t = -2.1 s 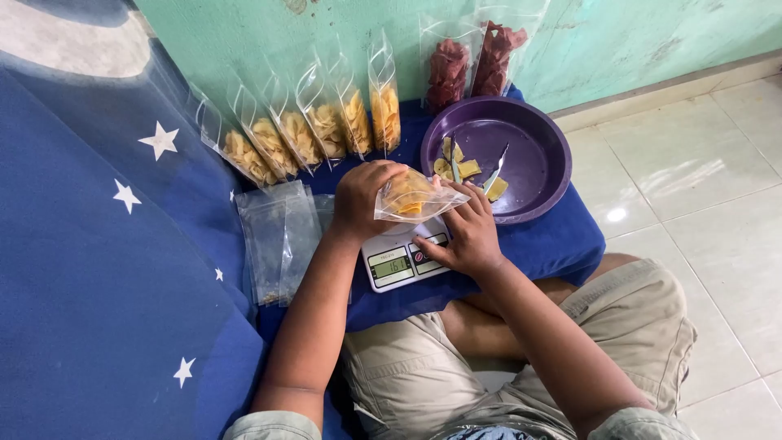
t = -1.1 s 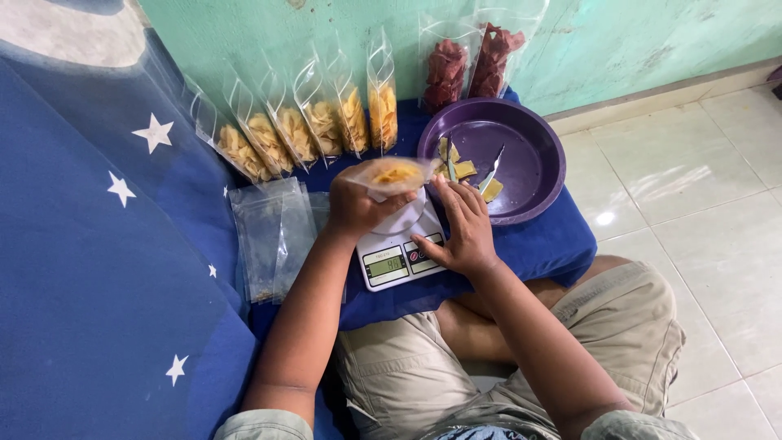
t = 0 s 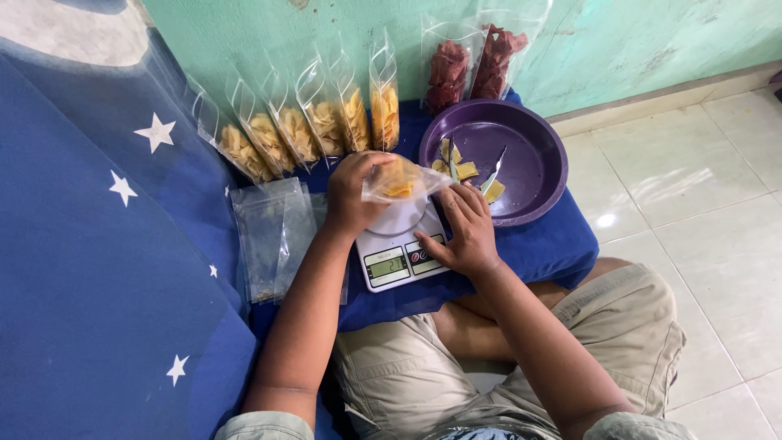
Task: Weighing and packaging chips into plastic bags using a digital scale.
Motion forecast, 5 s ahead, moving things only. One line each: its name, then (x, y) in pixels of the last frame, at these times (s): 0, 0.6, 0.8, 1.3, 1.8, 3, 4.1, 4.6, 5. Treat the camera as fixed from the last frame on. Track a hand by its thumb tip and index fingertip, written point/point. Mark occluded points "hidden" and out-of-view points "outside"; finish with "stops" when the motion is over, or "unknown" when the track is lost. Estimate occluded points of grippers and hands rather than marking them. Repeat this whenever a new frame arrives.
clear bag of yellow chips: (400, 182) (401, 186) (399, 168) (396, 166) (393, 165) (392, 166) (449, 227) (445, 230) (435, 225)
left hand: (405, 188)/(394, 161) (409, 191)/(399, 166) (418, 200)/(392, 170) (408, 191)/(394, 162) (401, 179)/(392, 160) (404, 187)/(389, 160) (468, 254)/(460, 202) (469, 262)/(476, 192) (462, 258)/(443, 184)
right hand: (414, 235)/(437, 185) (412, 233)/(440, 184) (415, 230)/(445, 175) (413, 232)/(444, 174) (414, 232)/(444, 175) (415, 233)/(441, 178) (434, 220)/(446, 176) (413, 235)/(428, 183) (416, 245)/(436, 190)

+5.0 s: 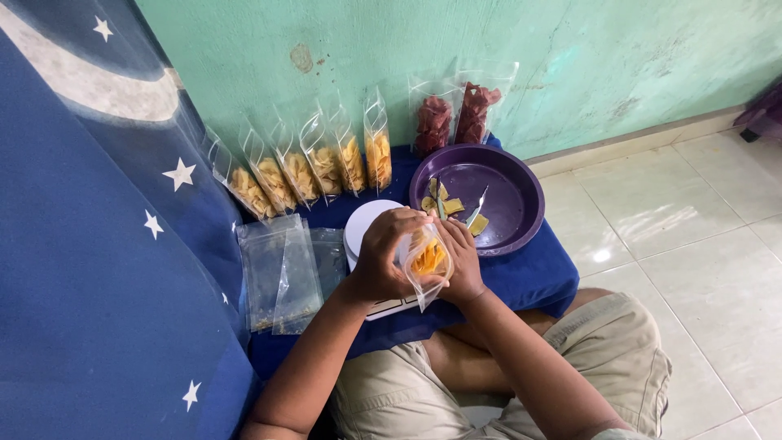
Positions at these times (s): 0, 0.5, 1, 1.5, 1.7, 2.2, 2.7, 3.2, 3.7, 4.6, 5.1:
left hand: (449, 286)/(430, 219) (438, 272)/(424, 213) (436, 262)/(421, 214) (436, 261)/(421, 212) (437, 260)/(425, 213) (434, 258)/(423, 214) (430, 255)/(422, 214) (434, 279)/(422, 220) (436, 271)/(420, 217) (433, 266)/(421, 217) (440, 265)/(424, 217)
right hand: (410, 276)/(428, 225) (411, 262)/(427, 226) (412, 261)/(431, 220) (404, 273)/(430, 219) (414, 270)/(432, 221) (412, 260)/(430, 222) (412, 266)/(431, 226) (410, 263)/(432, 222) (412, 257)/(431, 221) (410, 271)/(430, 221) (417, 275)/(433, 220)

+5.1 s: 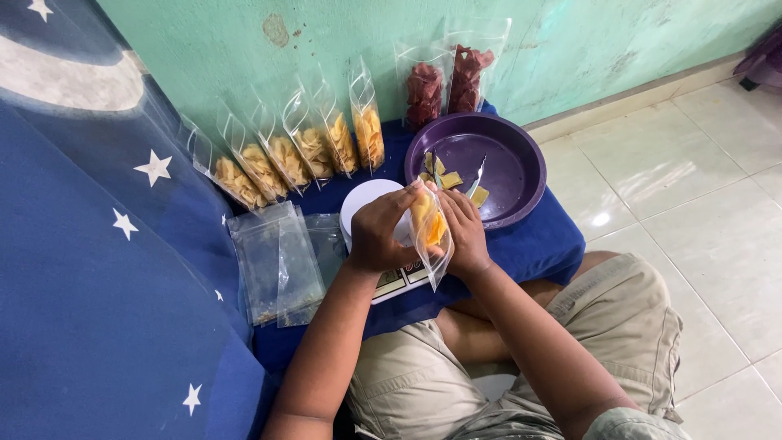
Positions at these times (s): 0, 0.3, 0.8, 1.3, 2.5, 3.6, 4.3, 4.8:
left hand: (443, 238)/(423, 189) (442, 234)/(424, 188) (442, 234)/(424, 189) (443, 234)/(423, 189) (445, 235)/(422, 188) (440, 228)/(421, 182) (434, 223)/(422, 181) (428, 213)/(408, 178)
right hand: (419, 252)/(431, 193) (420, 253)/(431, 193) (422, 255)/(431, 192) (422, 254)/(432, 190) (415, 240)/(431, 192) (422, 237)/(436, 189) (421, 227)/(437, 191) (417, 249)/(460, 165)

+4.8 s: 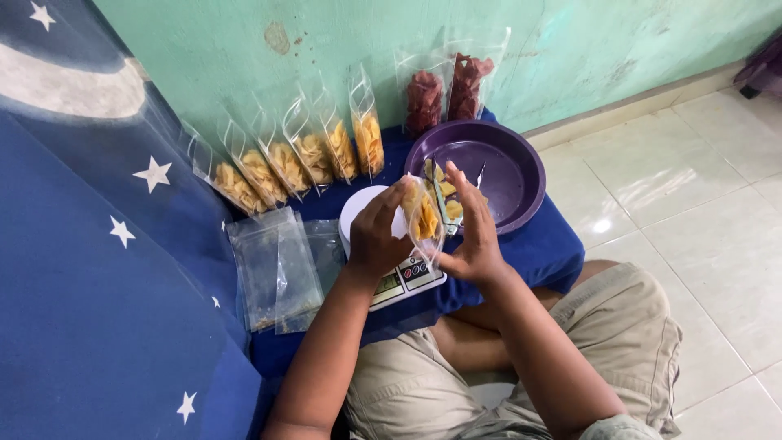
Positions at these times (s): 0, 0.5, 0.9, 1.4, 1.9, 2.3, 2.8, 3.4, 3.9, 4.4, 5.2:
clear bag of yellow chips: (424, 219) (421, 216) (427, 220) (442, 210) (450, 215) (483, 213) (458, 222) (453, 231) (430, 206) (437, 199) (447, 207)
left hand: (427, 218)/(407, 183) (429, 218)/(408, 183) (434, 220)/(415, 179) (446, 213)/(421, 172) (459, 219)/(426, 183) (490, 230)/(455, 174) (498, 241)/(437, 185) (503, 261)/(440, 191) (483, 244)/(410, 165) (495, 236)/(426, 160) (509, 230)/(432, 164)
right hand: (415, 253)/(458, 171) (406, 252)/(426, 169) (408, 258)/(415, 172) (431, 238)/(427, 160) (455, 241)/(435, 174) (479, 232)/(454, 175) (453, 238)/(434, 169) (440, 252)/(429, 162) (444, 252)/(424, 189) (433, 233)/(436, 191) (440, 230)/(433, 159)

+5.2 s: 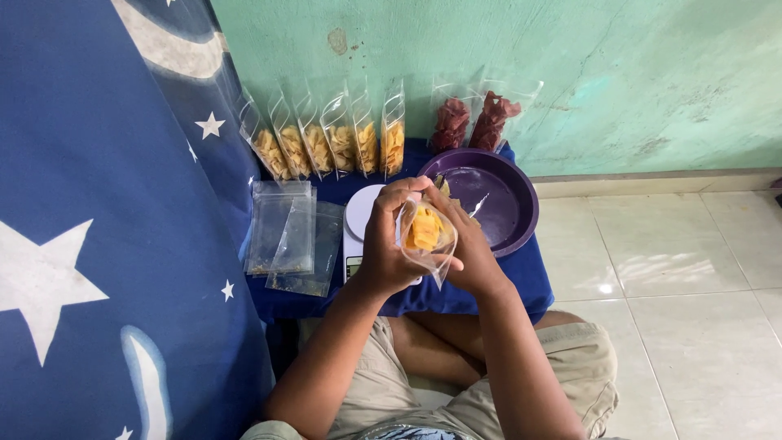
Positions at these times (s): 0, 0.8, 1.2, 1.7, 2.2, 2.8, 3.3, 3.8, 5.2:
clear bag of yellow chips: (425, 232) (420, 211) (399, 210) (363, 210) (396, 199) (405, 211) (426, 211) (430, 138) (413, 141)
left hand: (465, 265)/(418, 193) (425, 221)/(413, 204) (416, 221)/(389, 205) (388, 221)/(360, 206) (414, 222)/(391, 198) (421, 234)/(398, 206) (436, 239)/(408, 208) (404, 204)/(381, 164) (402, 238)/(421, 203)
right hand: (418, 250)/(428, 189) (422, 234)/(427, 203) (469, 218)/(466, 194) (480, 237)/(442, 231) (484, 227)/(435, 214) (444, 242)/(465, 202) (406, 239)/(434, 188) (424, 151)/(446, 117) (405, 269)/(414, 211)

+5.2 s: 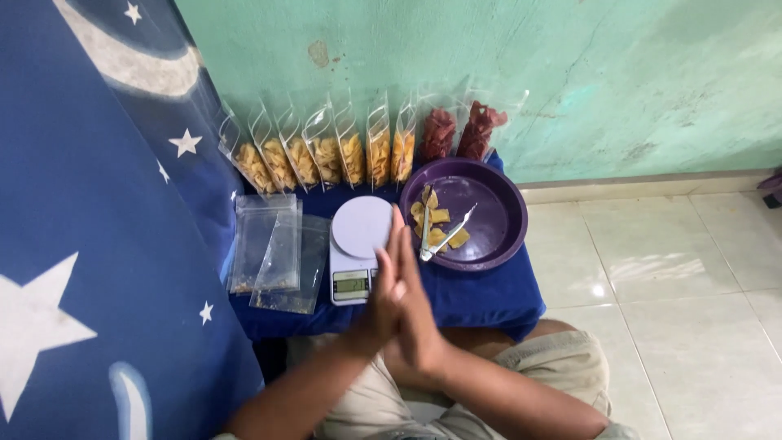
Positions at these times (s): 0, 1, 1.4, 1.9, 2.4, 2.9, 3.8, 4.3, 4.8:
clear bag of dark red chips: (437, 130) (437, 130) (437, 130) (437, 130) (437, 130) (437, 130) (431, 136) (483, 149) (397, 258)
left hand: (387, 263)/(408, 224) (403, 356)/(423, 313) (386, 345)/(372, 288) (378, 338)/(358, 282) (378, 334)/(362, 281) (388, 292)/(369, 245) (390, 231)/(376, 196) (406, 250)/(377, 200) (409, 261)/(384, 229)
right hand: (392, 294)/(401, 232) (434, 328)/(445, 279) (423, 333)/(457, 279) (399, 339)/(429, 270) (405, 343)/(436, 267) (429, 228)/(451, 190) (448, 134)/(454, 135) (503, 153)/(508, 155) (417, 253)/(423, 247)

